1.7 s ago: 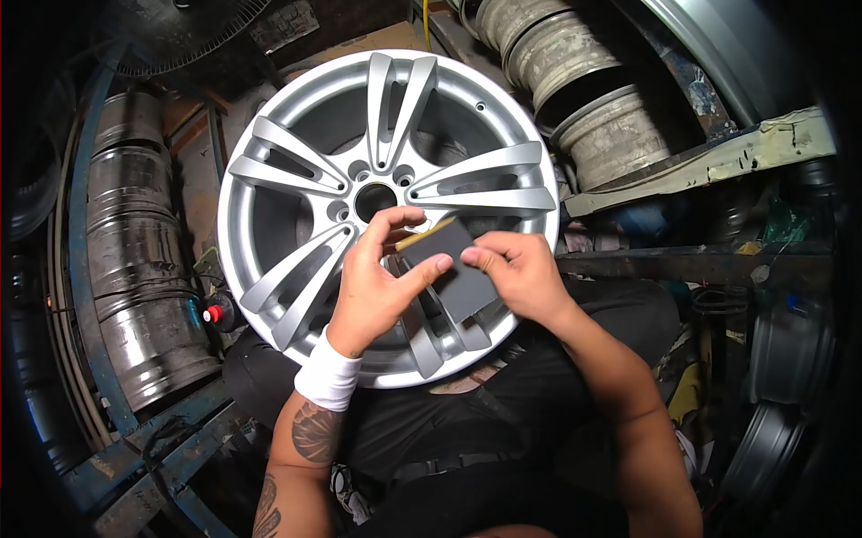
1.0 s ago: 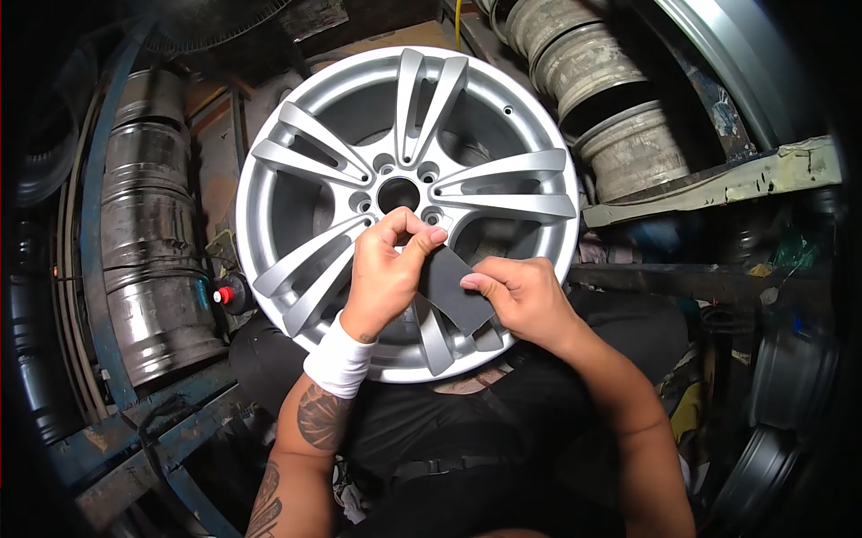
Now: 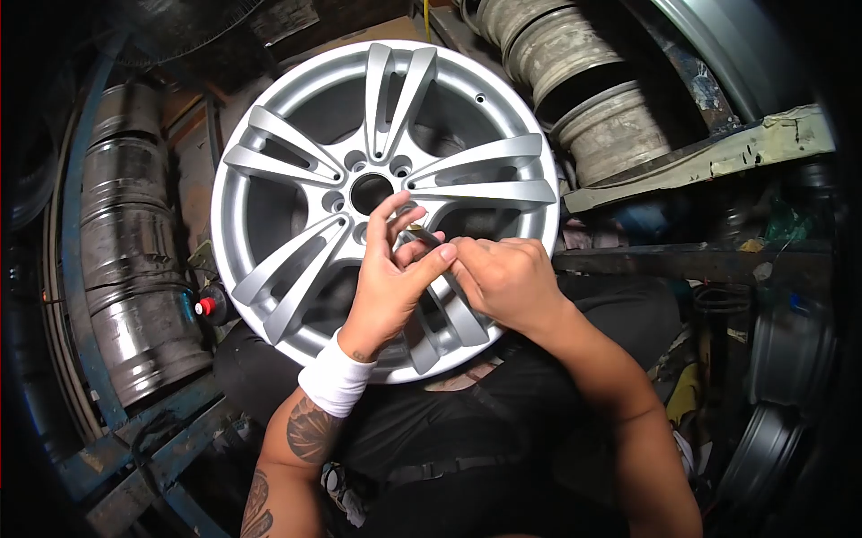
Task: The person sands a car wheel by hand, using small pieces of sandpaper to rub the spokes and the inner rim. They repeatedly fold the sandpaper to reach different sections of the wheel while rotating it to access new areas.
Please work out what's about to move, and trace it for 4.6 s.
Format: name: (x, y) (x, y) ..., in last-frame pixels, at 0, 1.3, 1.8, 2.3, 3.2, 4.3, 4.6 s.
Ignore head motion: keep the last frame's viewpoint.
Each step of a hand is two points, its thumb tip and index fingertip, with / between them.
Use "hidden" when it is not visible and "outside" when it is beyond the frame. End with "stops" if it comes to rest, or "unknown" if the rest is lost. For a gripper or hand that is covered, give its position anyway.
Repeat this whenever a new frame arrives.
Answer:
grey sandpaper piece with yellow backing: (428, 242) (462, 289) (457, 270) (492, 269) (438, 307) (468, 253) (448, 246)
left hand: (451, 249)/(405, 195) (440, 233)/(436, 228) (429, 217)/(426, 212) (404, 204)/(377, 228) (366, 214)/(436, 228) (446, 251)/(428, 188) (431, 245)/(423, 226)
right hand: (449, 260)/(466, 261) (454, 232)/(448, 222) (466, 206)/(467, 201) (483, 214)/(483, 208) (429, 267)/(419, 250) (482, 226)/(459, 216) (479, 223)/(463, 214)

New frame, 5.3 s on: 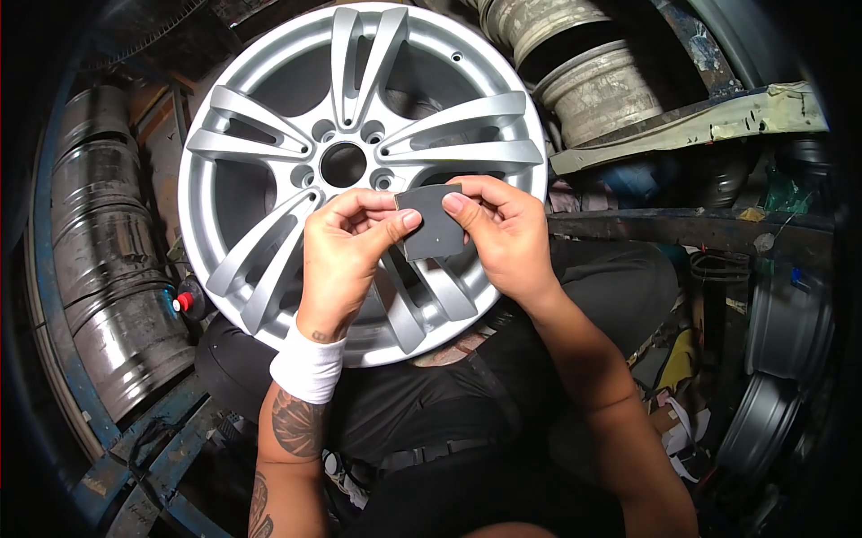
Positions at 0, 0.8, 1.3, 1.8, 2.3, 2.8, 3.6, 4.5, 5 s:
grey sandpaper piece with yellow backing: (431, 222) (412, 243) (389, 225) (421, 217) (444, 259) (429, 252) (517, 144) (412, 249) (404, 253)
left hand: (413, 219)/(401, 206) (425, 219)/(413, 197) (418, 214)/(410, 192) (438, 252)/(385, 150) (435, 232)/(427, 224) (421, 207)/(417, 208) (309, 142)/(312, 155) (366, 191)/(427, 207) (350, 185)/(423, 199)
right hand: (447, 199)/(439, 193) (430, 221)/(435, 221) (422, 251)/(456, 264) (447, 219)/(473, 194) (451, 242)/(442, 227) (432, 214)/(430, 201) (522, 111)/(522, 108) (406, 269)/(403, 205) (423, 294)/(398, 211)

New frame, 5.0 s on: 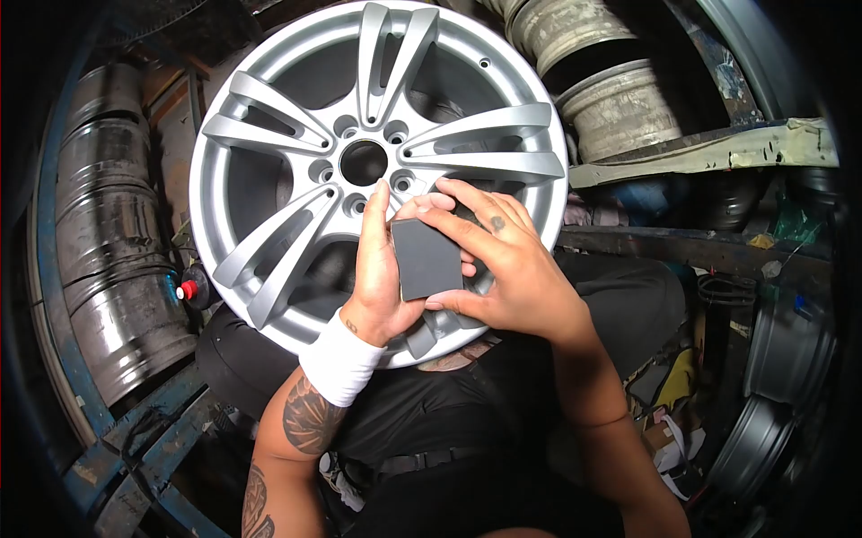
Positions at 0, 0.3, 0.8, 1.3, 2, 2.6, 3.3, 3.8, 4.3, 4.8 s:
grey sandpaper piece with yellow backing: (427, 258) (423, 259) (425, 260) (428, 262) (441, 272) (448, 290) (440, 303) (435, 304) (434, 312) (435, 317)
bunch of grey and yellow sandpaper pieces: hidden hidden hidden hidden hidden (396, 236) (301, 176) (294, 160) (312, 149) (342, 148)
left hand: (376, 185)/(449, 205) (377, 187)/(442, 204) (380, 184)/(447, 210) (369, 185)/(453, 207) (378, 192)/(472, 215) (413, 187)/(419, 191) (276, 130)/(286, 134) (306, 134)/(280, 127) (322, 143)/(313, 136) (351, 159)/(340, 129)
right hand: (443, 300)/(426, 215) (434, 298)/(417, 222) (443, 299)/(424, 220) (435, 306)/(429, 216) (436, 310)/(421, 254) (469, 293)/(473, 280) (464, 305)/(463, 293) (462, 308)/(456, 296) (460, 316)/(458, 305) (458, 319)/(458, 309)

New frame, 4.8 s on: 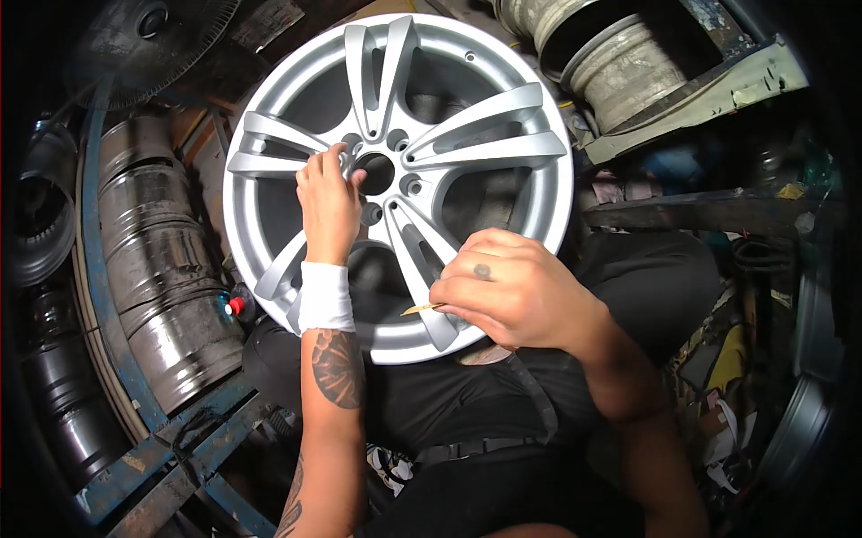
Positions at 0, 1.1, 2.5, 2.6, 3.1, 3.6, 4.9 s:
grey sandpaper piece with yellow backing: (426, 308) (426, 249) (445, 256) (451, 259) (449, 267) (434, 246) (421, 222)
bunch of grey and yellow sandpaper pieces: (345, 165) (333, 191) stops
left hand: (358, 173)/(342, 149) (414, 221)/(426, 200) (425, 224)/(428, 215) (425, 226)/(430, 218) (427, 228)/(426, 221) (427, 236)/(415, 228) (429, 224)/(400, 198)
right hand: (451, 309)/(446, 299) (438, 265)/(423, 225) (444, 224)/(440, 214) (445, 222)/(445, 212) (452, 224)/(444, 223) (446, 227)/(433, 219) (446, 217)/(429, 210)

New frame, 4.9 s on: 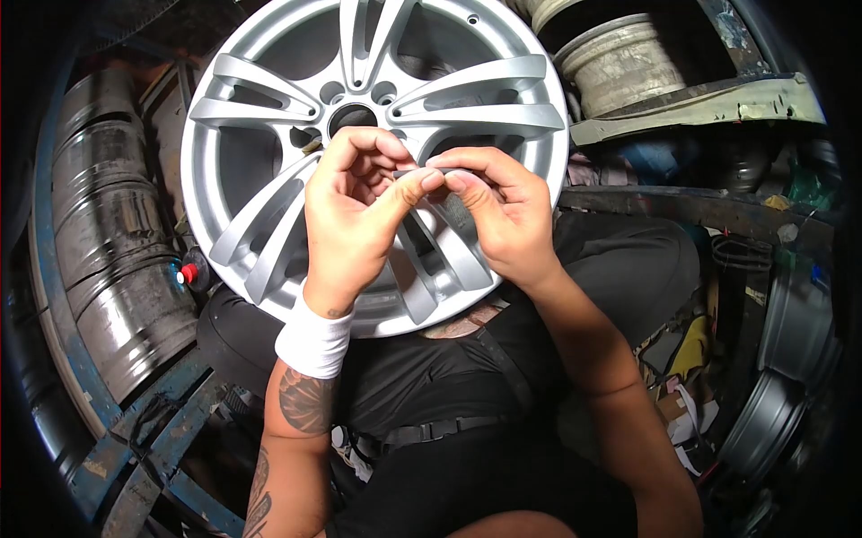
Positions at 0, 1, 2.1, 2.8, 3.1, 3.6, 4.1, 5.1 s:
grey sandpaper piece with yellow backing: (423, 176) (411, 158) (431, 189) (461, 266) (444, 298) (453, 312) (462, 297) (458, 305)
left hand: (433, 178)/(401, 147) (415, 165)/(381, 140) (423, 197)/(387, 119) (457, 221)/(436, 143) (408, 175)/(387, 130) (374, 159)/(345, 106) (382, 160)/(361, 116) (358, 154)/(340, 111)
right hand: (453, 173)/(433, 163) (447, 172)/(438, 154) (461, 199)/(446, 186) (479, 280)/(479, 277) (451, 307)/(456, 307) (446, 306)/(463, 309) (453, 304)/(467, 304) (447, 303)/(456, 303)

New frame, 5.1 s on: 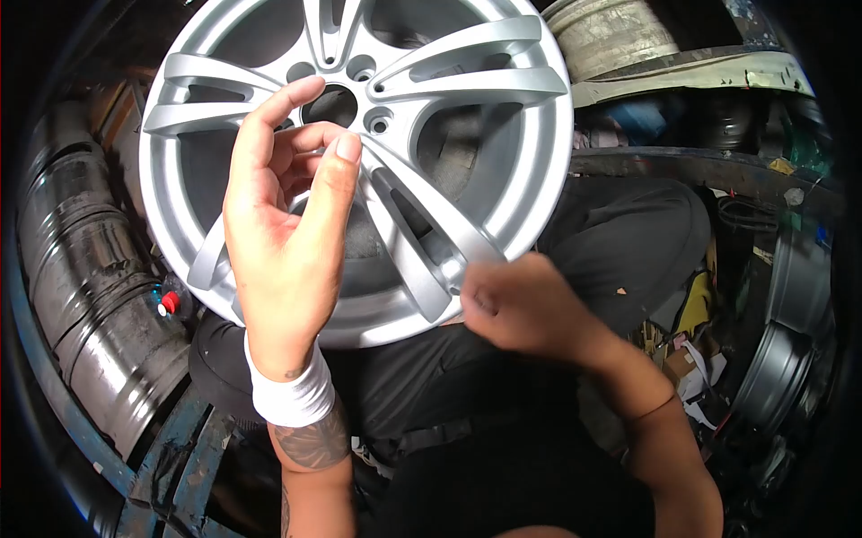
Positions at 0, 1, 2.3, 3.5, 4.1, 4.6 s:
grey sandpaper piece with yellow backing: (478, 299) (474, 304) (470, 307) (464, 305) (472, 302) (466, 256)
left hand: (351, 137)/(319, 86) (315, 128)/(310, 90) (334, 140)/(332, 116) (348, 158)/(346, 139) (373, 171)/(369, 151) (428, 266)/(452, 221)
right hand: (465, 297)/(476, 296) (464, 300)/(469, 296) (470, 309)/(475, 306) (462, 309)/(476, 308) (468, 304)/(467, 293) (485, 272)/(488, 264)

